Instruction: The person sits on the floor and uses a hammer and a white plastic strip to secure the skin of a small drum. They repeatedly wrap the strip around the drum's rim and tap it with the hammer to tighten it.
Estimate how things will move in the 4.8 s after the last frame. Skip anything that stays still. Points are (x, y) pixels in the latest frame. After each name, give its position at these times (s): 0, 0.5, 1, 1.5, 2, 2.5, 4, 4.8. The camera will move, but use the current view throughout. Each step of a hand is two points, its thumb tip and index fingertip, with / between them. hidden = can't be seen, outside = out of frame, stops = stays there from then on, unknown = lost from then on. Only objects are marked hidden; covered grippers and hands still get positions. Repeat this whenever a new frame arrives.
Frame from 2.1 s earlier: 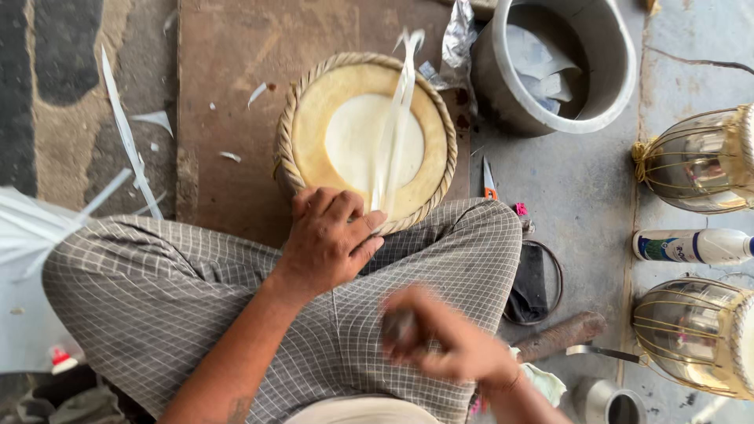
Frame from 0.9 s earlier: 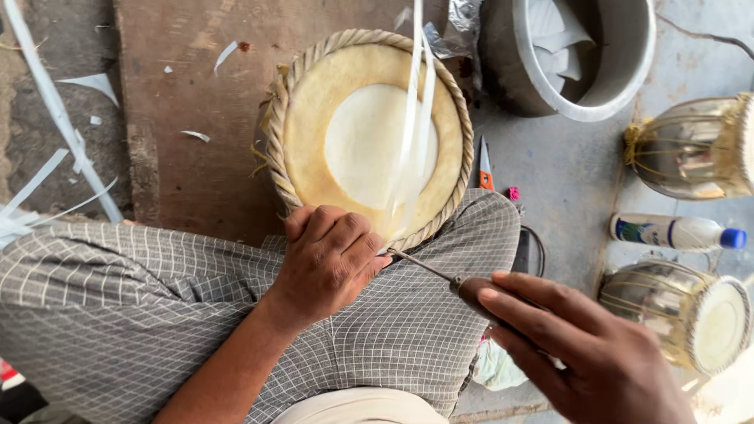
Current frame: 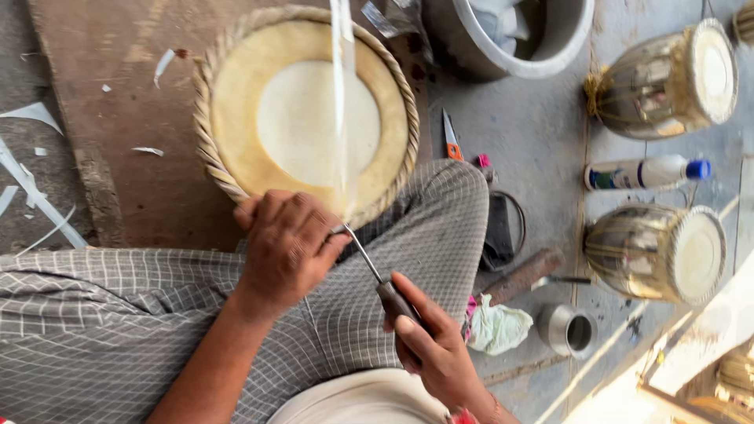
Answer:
small drum with cream skin and braided rim: (306, 118) (312, 120) (326, 124) (326, 124) (326, 124) (326, 124) (323, 114) (328, 115)
wooden-handled awl: (389, 294) (369, 270) (379, 288) (384, 300) (396, 288) (373, 288) (432, 325) (406, 348)
long white plastic strip: (343, 106) (343, 106) (307, 189) (387, 236) (361, 223) (359, 229) (357, 223) (406, 267)
left hand: (351, 241)/(340, 224) (334, 201)/(325, 180) (362, 238)/(363, 232) (336, 233)/(303, 225) (332, 304)/(332, 286) (373, 299)/(365, 293) (338, 209)/(329, 203) (331, 188)/(323, 167)
right hand: (399, 323)/(404, 274) (388, 282)/(369, 246) (400, 273)/(376, 268) (416, 334)/(388, 339) (383, 346)/(378, 325) (381, 299)/(374, 304) (428, 358)/(412, 321) (645, 379)/(589, 388)

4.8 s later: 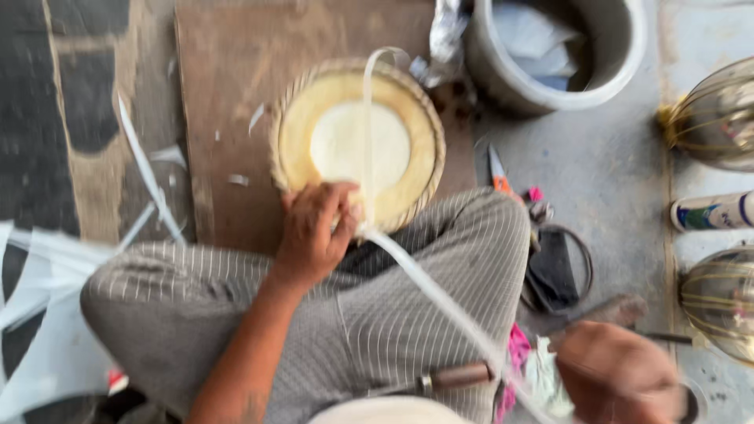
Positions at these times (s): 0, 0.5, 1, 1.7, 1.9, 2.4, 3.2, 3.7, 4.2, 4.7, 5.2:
wooden-handled awl: (442, 380) (442, 380) (442, 380) (454, 360) (546, 313) (399, 152) (364, 178) (425, 227) (403, 290) (397, 308) (443, 360)
long white plastic strip: (406, 265) (388, 256) (384, 244) (385, 248) (383, 244) (382, 237) (382, 237) (382, 237) (387, 251) (397, 243) (425, 255)
left hand: (362, 206)/(356, 188) (382, 203)/(359, 182) (382, 208)/(359, 207) (375, 200)/(363, 184) (368, 239)/(363, 218) (385, 246)/(376, 237) (387, 247)/(379, 233) (390, 248)/(380, 236) (379, 237)/(383, 240) (398, 179)/(381, 171) (401, 211)/(412, 201)
right hand: (670, 404)/(600, 408) (389, 250)/(380, 259) (385, 264)/(379, 278) (482, 385)/(469, 345) (571, 319)/(573, 288) (516, 160)/(513, 132) (443, 196)/(460, 181) (473, 274)/(453, 234) (422, 306)/(408, 300) (422, 281)/(410, 255) (445, 280)/(429, 279)

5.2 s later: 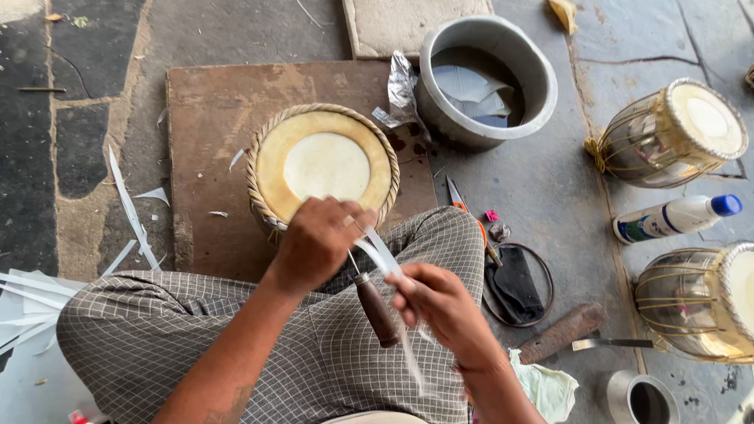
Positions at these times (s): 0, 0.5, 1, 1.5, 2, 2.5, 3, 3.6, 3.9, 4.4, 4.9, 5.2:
wooden-handled awl: (370, 297) (370, 297) (370, 297) (361, 288) (360, 288) (375, 342) (389, 391) (389, 391) (389, 391) (389, 391) (379, 393) (412, 336)
long white plastic strip: (382, 253) (390, 256) (373, 255) (356, 254) (357, 249) (368, 257) (372, 246) (405, 257) (373, 260) (371, 255) (380, 204) (382, 139)
left hand: (361, 221)/(370, 211) (392, 275)/(388, 273) (394, 279)/(388, 265) (326, 225)/(311, 230) (331, 224)/(319, 228) (346, 234)/(337, 229) (330, 254)/(334, 238) (346, 260)/(332, 234) (347, 264)/(334, 246) (349, 261)/(339, 244) (351, 187)/(334, 192) (339, 127)/(321, 142)
right hand: (406, 284)/(392, 286) (415, 279)/(412, 270) (398, 282)/(402, 267) (365, 310)/(369, 270) (359, 320)/(365, 274) (403, 319)/(400, 291) (390, 288)/(382, 273) (601, 249)/(597, 250) (408, 258)/(399, 251) (414, 267)/(402, 269) (396, 408)/(378, 377) (423, 346)/(398, 332)

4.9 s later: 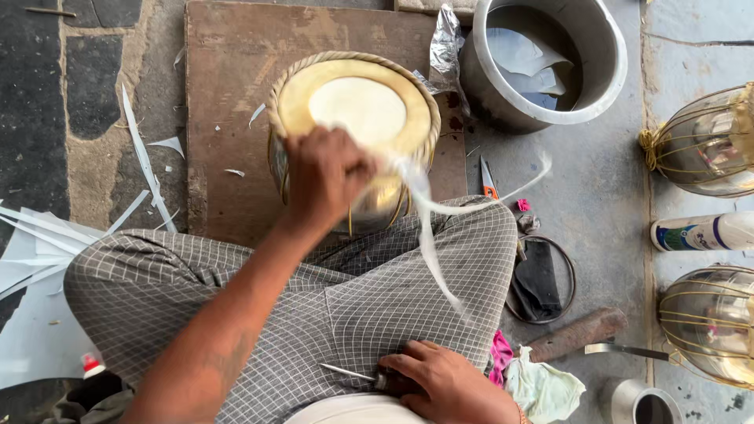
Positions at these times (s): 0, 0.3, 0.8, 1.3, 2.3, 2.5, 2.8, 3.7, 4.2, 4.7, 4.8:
small drum with cream skin and braided rim: (353, 132) (349, 127) (341, 112) (340, 112) (356, 105) (360, 131) (353, 151) (348, 153) (342, 143) stops
wooden-handled awl: (389, 382) (434, 336) (424, 183) (425, 186) (401, 180) (387, 208) (382, 237) stops
long white plastic strip: (418, 188) (432, 115) (418, 107) (415, 101) (394, 92) (398, 77) (353, 143) (365, 123) (368, 115) (351, 130) (356, 122)
left hand: (385, 163)/(365, 166) (381, 92)/(356, 106) (369, 123)/(362, 99) (394, 133)/(367, 102) (395, 128)/(382, 118) (390, 150)/(385, 145) (381, 179)/(379, 175) (375, 177)/(369, 163) (372, 170)/(366, 163) (366, 163)/(355, 164) (366, 164)/(356, 164)
right hand: (404, 398)/(388, 365) (445, 348)/(418, 327) (421, 215)/(433, 172) (425, 219)/(431, 174) (387, 213)/(406, 158) (377, 246)/(397, 197) (422, 195)/(392, 207) (394, 162)/(395, 153) (396, 208)/(409, 185) (371, 254)/(393, 228) (369, 254)/(392, 229)

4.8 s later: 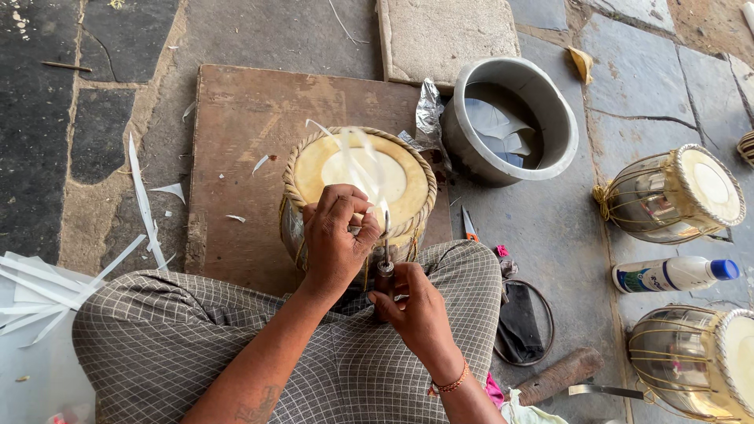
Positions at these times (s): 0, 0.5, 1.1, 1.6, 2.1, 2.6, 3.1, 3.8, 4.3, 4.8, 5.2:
wooden-handled awl: (385, 274) (384, 274) (385, 273) (400, 293) outside stops
long white plastic strip: (368, 177) (367, 177) (384, 171) (375, 166) (390, 241) (394, 295) (387, 258) (386, 275) (396, 268) stops
left hand: (375, 213)/(367, 213) (377, 215)/(370, 213) (392, 222)/(385, 215) (396, 239)/(387, 215) (384, 241)/(386, 223) (388, 244)/(380, 228) (383, 245)/(378, 234) (382, 246)/(376, 235) (374, 247)/(367, 237) (375, 248)/(368, 237) (380, 252)/(367, 236)
right hand: (371, 297)/(392, 273) (367, 297)/(389, 274) (366, 299)/(391, 272) (397, 322)/(402, 290) (416, 315)/(419, 313) (401, 360)/(411, 349) (384, 281)/(407, 284) (397, 318)/(405, 308) (433, 395)/(414, 364) (412, 395)/(394, 365) (430, 411)/(413, 380)

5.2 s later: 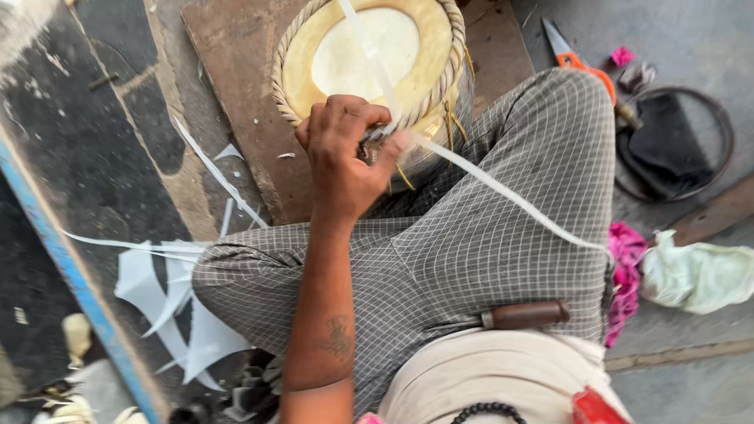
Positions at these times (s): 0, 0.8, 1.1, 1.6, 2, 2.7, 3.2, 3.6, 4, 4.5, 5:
small drum with cream skin and braided rim: (372, 73) (363, 59) (350, 56) (340, 59) (342, 57) (334, 55) (369, 69) (367, 71) stops
wooden-handled awl: (509, 317) (527, 201) (475, 129) (460, 128) (459, 129) (438, 121) (435, 174) stops
long white plastic strip: (434, 146) (430, 103) (410, 79) (415, 80) (428, 79) (424, 77) (461, 133) (460, 139) (458, 142) (447, 104) (517, 123)
left hand: (411, 136)/(389, 122) (408, 78)/(377, 55) (396, 67)/(365, 47) (400, 72)/(362, 48) (406, 64)/(367, 50) (381, 57)/(348, 54) (424, 102)/(400, 95) (414, 104)/(398, 106) (409, 101)/(392, 86) (409, 109)/(406, 106) (388, 97)/(378, 92)
right hand: (531, 286)/(503, 259) (537, 228)/(508, 197) (477, 157)/(478, 95) (461, 160)/(460, 97) (458, 157)/(456, 97) (443, 136)/(426, 105) (458, 260)/(441, 167) outside outside (432, 110)/(419, 143) (728, 156)/(718, 179)

